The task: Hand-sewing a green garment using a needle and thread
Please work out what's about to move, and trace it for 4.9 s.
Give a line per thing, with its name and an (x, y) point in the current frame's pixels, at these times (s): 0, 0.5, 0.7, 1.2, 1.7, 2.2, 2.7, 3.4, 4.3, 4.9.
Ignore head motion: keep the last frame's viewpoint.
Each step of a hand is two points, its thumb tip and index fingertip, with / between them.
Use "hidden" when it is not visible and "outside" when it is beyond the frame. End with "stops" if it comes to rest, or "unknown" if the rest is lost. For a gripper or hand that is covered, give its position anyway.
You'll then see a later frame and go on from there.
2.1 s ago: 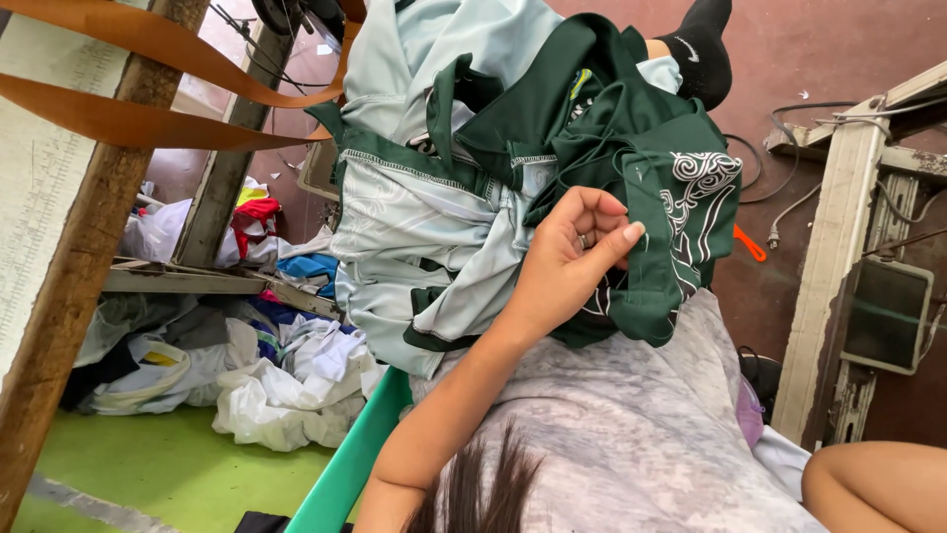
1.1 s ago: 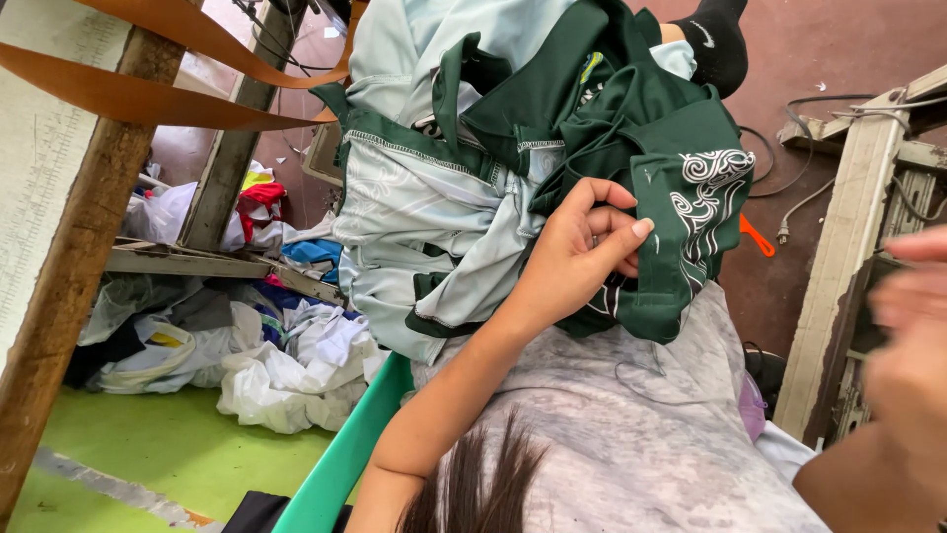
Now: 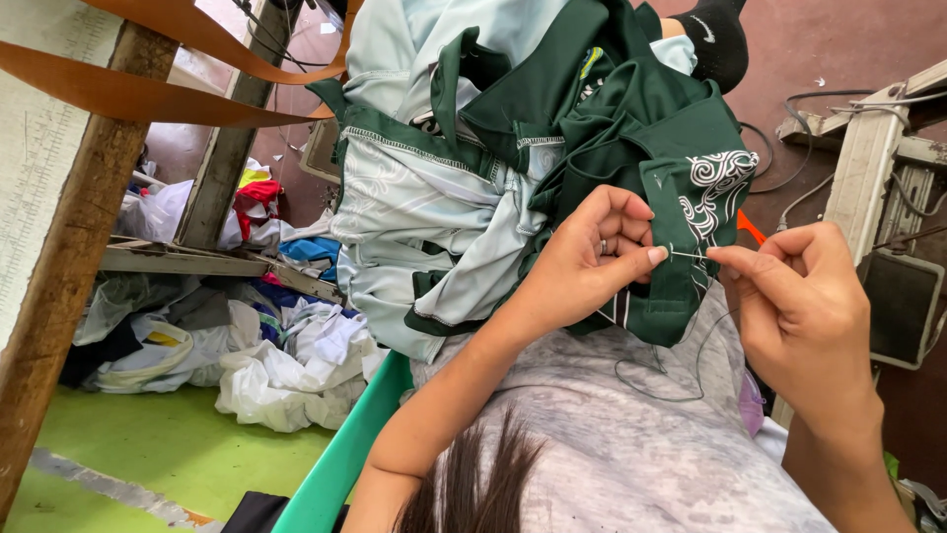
left hand: (658, 254)/(645, 224) (658, 256)/(644, 225) (659, 259)/(645, 227) (660, 262)/(650, 231) (668, 270)/(655, 239) (661, 263)/(642, 232) (657, 257)/(620, 229) (640, 250)/(620, 225) (631, 251)/(614, 228) (622, 237)/(604, 225)
right hand: (735, 263)/(716, 248) (726, 262)/(709, 251) (718, 265)/(706, 252) (716, 267)/(703, 257) (716, 273)/(701, 265) (734, 244)/(738, 234) (713, 218)/(711, 228) (653, 234)/(653, 213) (640, 238)/(642, 223) (632, 229)/(627, 222)

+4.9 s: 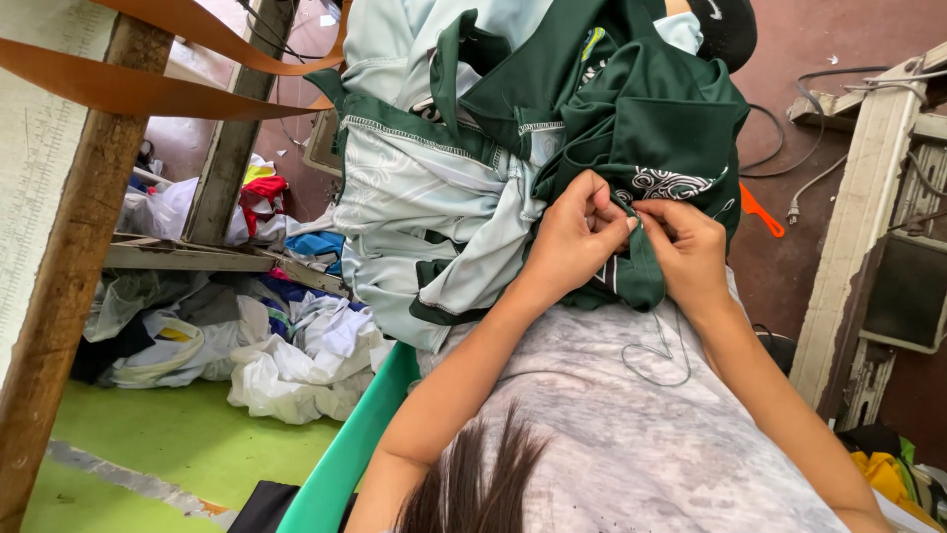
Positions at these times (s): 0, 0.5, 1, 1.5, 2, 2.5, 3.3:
sewing needle with green thread: hidden (670, 220) (772, 258) hidden hidden hidden hidden
left hand: (627, 223)/(609, 211) (635, 224)/(595, 209) (642, 232)/(593, 217) (658, 248)/(611, 229) (605, 217)/(568, 198) (635, 232)/(587, 215) (654, 245)/(613, 232)
right hand: (638, 214)/(632, 207) (689, 238)/(681, 200) (825, 279)/(816, 238) (852, 195)/(850, 151) unknown

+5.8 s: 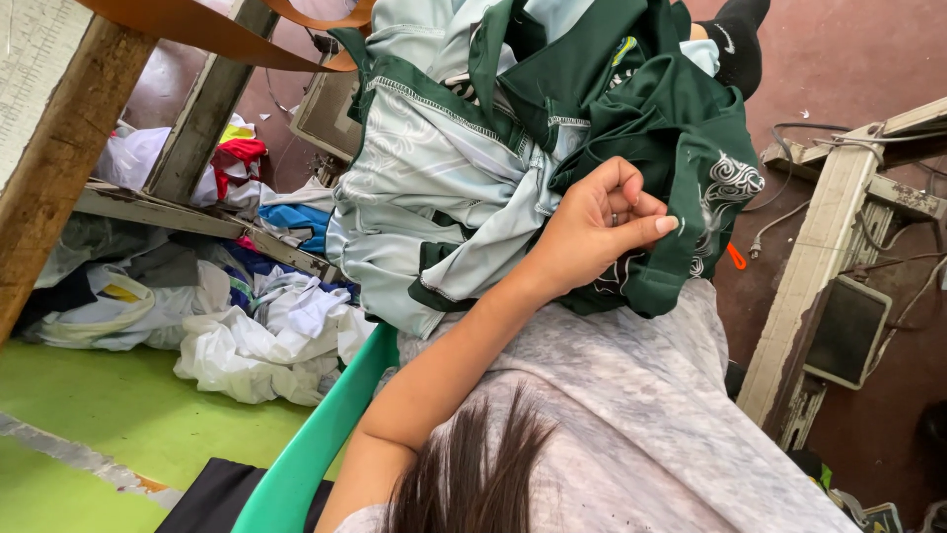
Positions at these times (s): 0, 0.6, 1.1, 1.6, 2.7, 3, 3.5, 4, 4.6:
sewing needle with green thread: hidden hidden (739, 239) (712, 245) (704, 239) (702, 240) (694, 243) hidden hidden
left hand: (668, 223)/(640, 200) (671, 222)/(649, 200) (677, 227)/(646, 215) (678, 231)/(648, 216) (676, 234)/(651, 213) (677, 236)/(649, 214) (670, 240)/(644, 214) (651, 222)/(630, 200) (632, 229)/(623, 209)

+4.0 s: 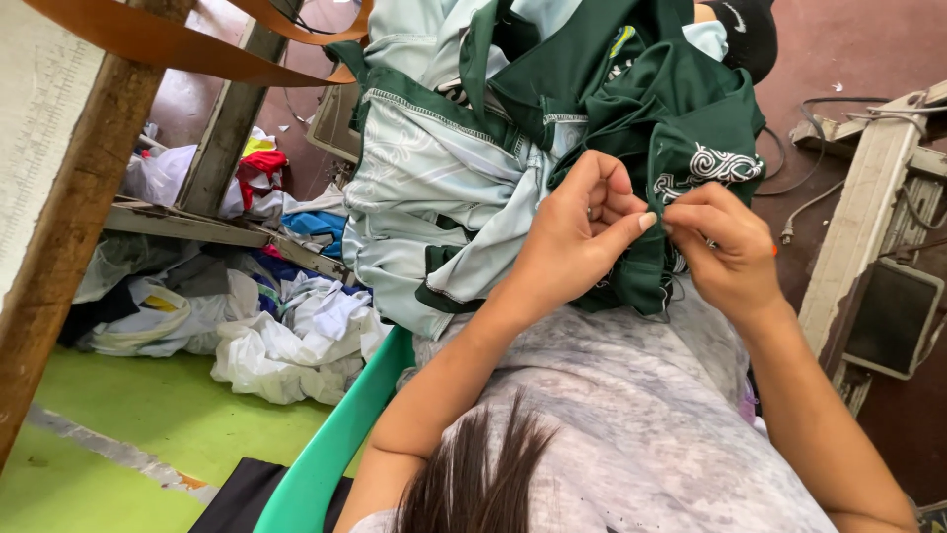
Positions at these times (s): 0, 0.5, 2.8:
right hand: (667, 217)/(662, 218) (646, 220)/(640, 218) (916, 307)/(921, 286)

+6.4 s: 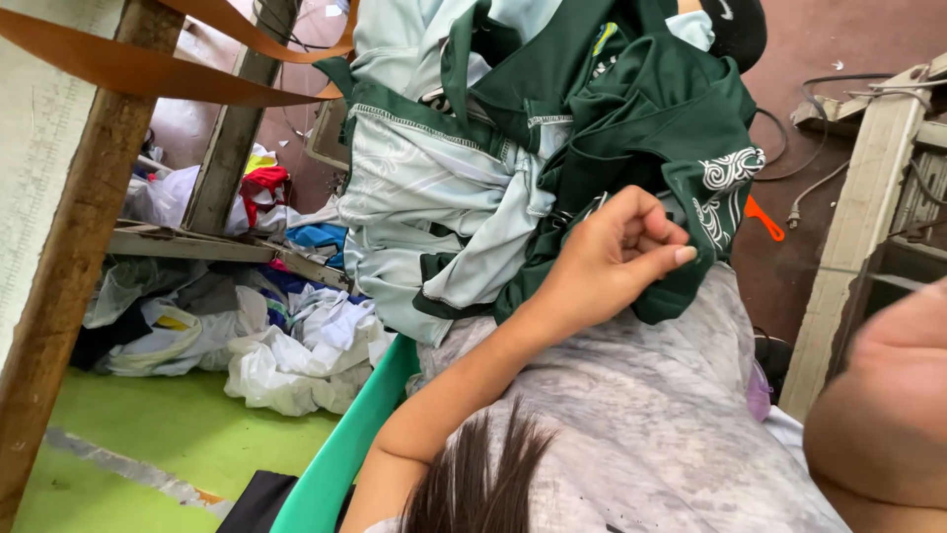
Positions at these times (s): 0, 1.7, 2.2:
left hand: (688, 255)/(659, 239) (672, 231)/(639, 207) (662, 221)/(633, 200)

